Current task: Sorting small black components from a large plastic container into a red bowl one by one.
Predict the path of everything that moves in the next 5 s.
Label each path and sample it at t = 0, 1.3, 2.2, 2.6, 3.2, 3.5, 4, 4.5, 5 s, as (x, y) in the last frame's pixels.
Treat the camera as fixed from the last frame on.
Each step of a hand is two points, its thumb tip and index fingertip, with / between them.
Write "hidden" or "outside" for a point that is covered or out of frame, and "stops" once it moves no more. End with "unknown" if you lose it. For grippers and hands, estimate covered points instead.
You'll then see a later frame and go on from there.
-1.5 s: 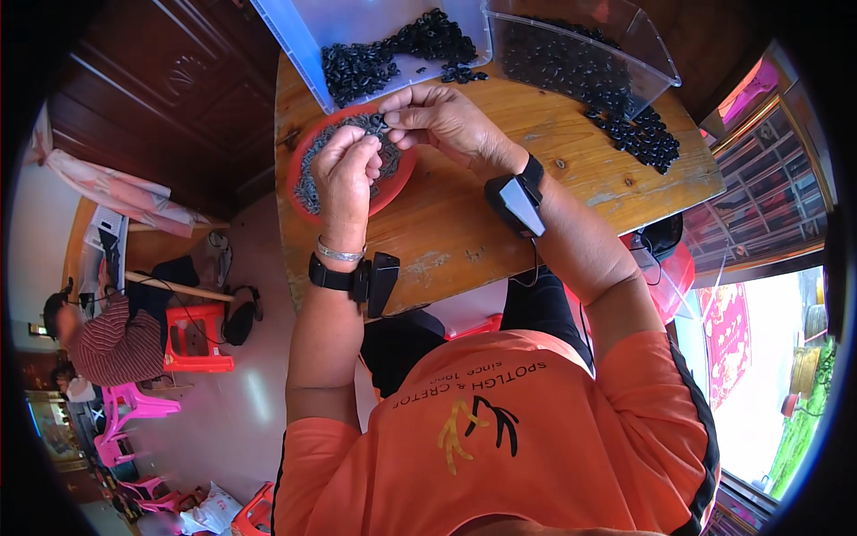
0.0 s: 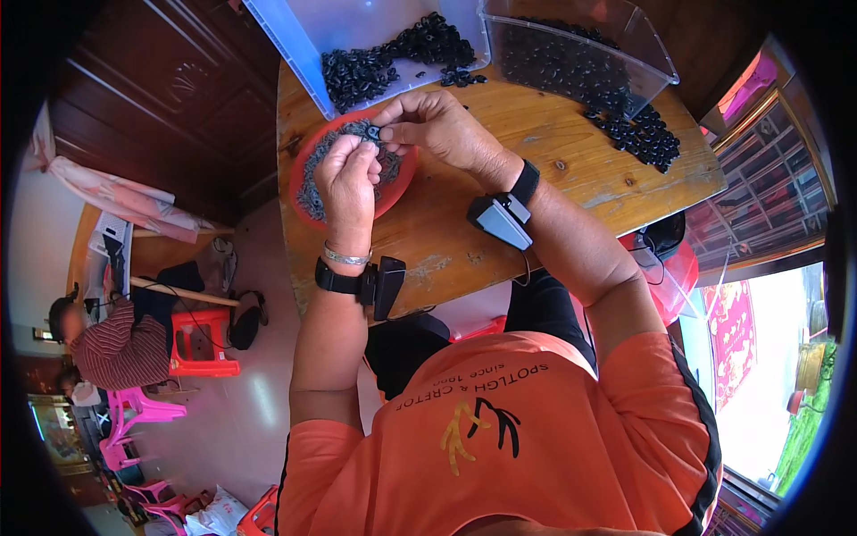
right hand: (387, 134)/(374, 125) (384, 145)/(375, 133) (387, 159)/(381, 144) (383, 159)/(384, 145) (509, 2)/outside (465, 79)/(467, 78) (462, 94)/(466, 87) (376, 129)/(368, 125) (385, 141)/(381, 136)

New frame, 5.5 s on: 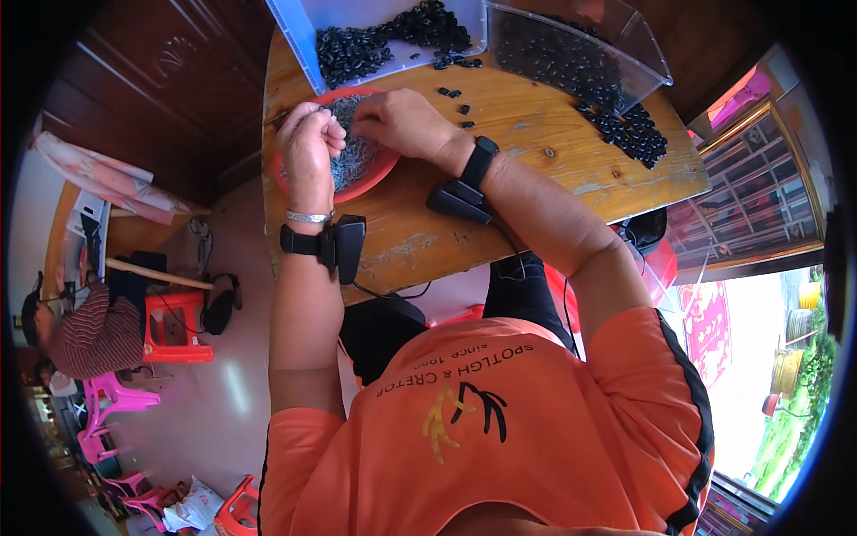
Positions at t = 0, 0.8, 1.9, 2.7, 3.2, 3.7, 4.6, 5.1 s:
black oval plastic shell: (458, 141) (458, 141) (458, 141) (458, 141) (458, 141) (458, 141) (458, 141) (436, 125)
small black plastic insert: (323, 109) (335, 107) (319, 105) (355, 114) (365, 117) (368, 121) hidden hidden
tiny metal spring: hidden (362, 118) (353, 126) (372, 101) (370, 110) (369, 118) hidden hidden
left hand: (323, 111)/(331, 119) (334, 110)/(343, 123) (317, 106)/(328, 110) (354, 117)/(360, 129) (365, 124)/(369, 134) (372, 126)/(373, 138) (358, 116)/(363, 128) (355, 115)/(361, 129)
right hand: (362, 133)/(362, 128) (371, 121)/(361, 112) (363, 132)/(353, 125) (380, 106)/(371, 101) (381, 113)/(370, 107) (380, 120)/(369, 115) (448, 122)/(448, 110) (434, 129)/(430, 119)

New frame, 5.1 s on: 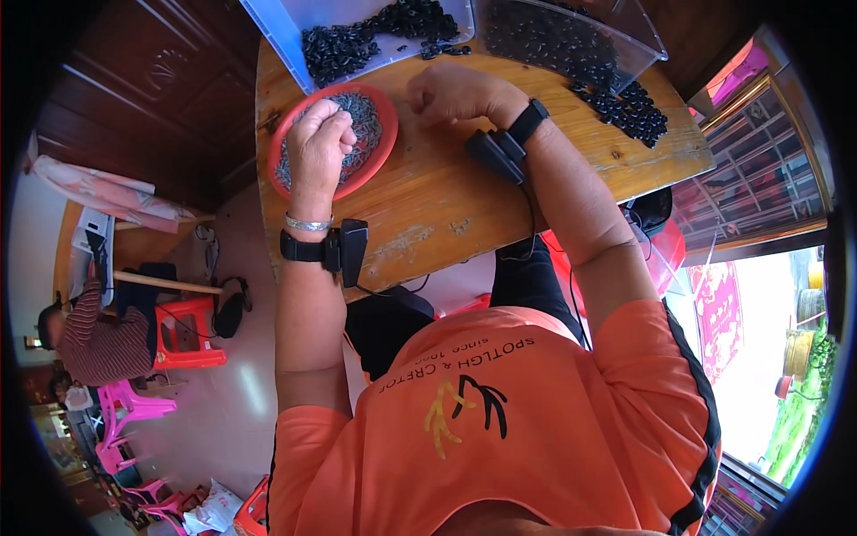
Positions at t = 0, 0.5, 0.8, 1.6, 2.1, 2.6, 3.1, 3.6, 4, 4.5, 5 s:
black oval plastic shell: (424, 116) (390, 99) (380, 90) (375, 99) (369, 108) (360, 101) (359, 104) (356, 107) (361, 109) (359, 114) hidden
left hand: (343, 112)/(351, 125) (350, 114)/(357, 128) (353, 114)/(359, 128) (360, 120)/(364, 134) (364, 121)/(365, 135) (360, 114)/(363, 125) (358, 119)/(361, 129) (359, 120)/(359, 132) (356, 114)/(366, 129) (344, 114)/(361, 130) (335, 109)/(354, 119)
right hand: (427, 120)/(421, 110) (399, 97)/(376, 91) (391, 89)/(370, 82) (382, 99)/(367, 95) (378, 109)/(362, 104) (372, 103)/(356, 95) (371, 105)/(358, 98) (370, 110)/(357, 103) (372, 113)/(357, 108) (366, 129)/(355, 112) (383, 74)/(376, 59)

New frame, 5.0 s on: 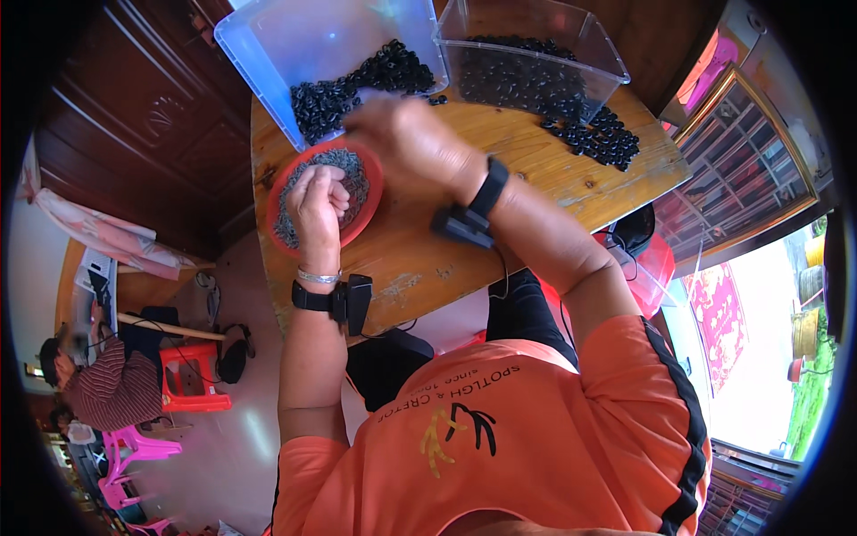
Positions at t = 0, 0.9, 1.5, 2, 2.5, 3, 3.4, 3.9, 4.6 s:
small black plastic insert: hidden hidden hidden (338, 159) (328, 164) (311, 164) (305, 164) (297, 163) (297, 163)
left hand: (322, 168)/(341, 176) (329, 166)/(343, 176) (333, 168)/(345, 176) (344, 170)/(350, 182) (331, 169)/(343, 180) (314, 167)/(323, 175) (306, 166)/(322, 168) (300, 165)/(313, 170) (299, 166)/(312, 168)
right hand: (364, 133)/(356, 119) (428, 121)/(430, 118) (412, 138)/(411, 132) (346, 164)/(335, 158) (341, 167)/(337, 162) (350, 186)/(346, 183) (346, 182)/(337, 176) (341, 200)/(336, 193) (337, 197)/(337, 192)

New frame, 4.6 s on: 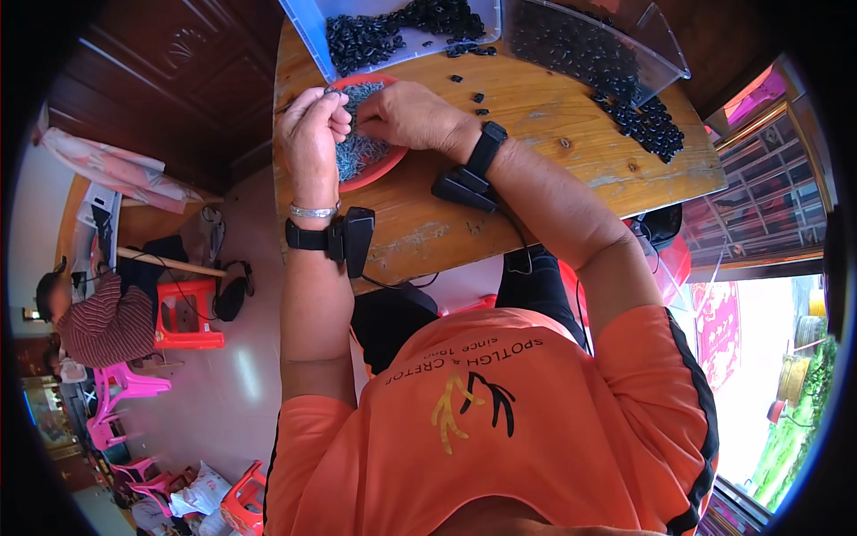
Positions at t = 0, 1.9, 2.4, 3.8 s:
small black plastic insert: (331, 90) (355, 98) hidden hidden
left hand: (332, 93)/(346, 98) (357, 103)/(368, 113) stops
right hand: (368, 133)/(368, 128) (367, 93)/(369, 95) (408, 70)/(405, 68) (502, 149)/(501, 134)

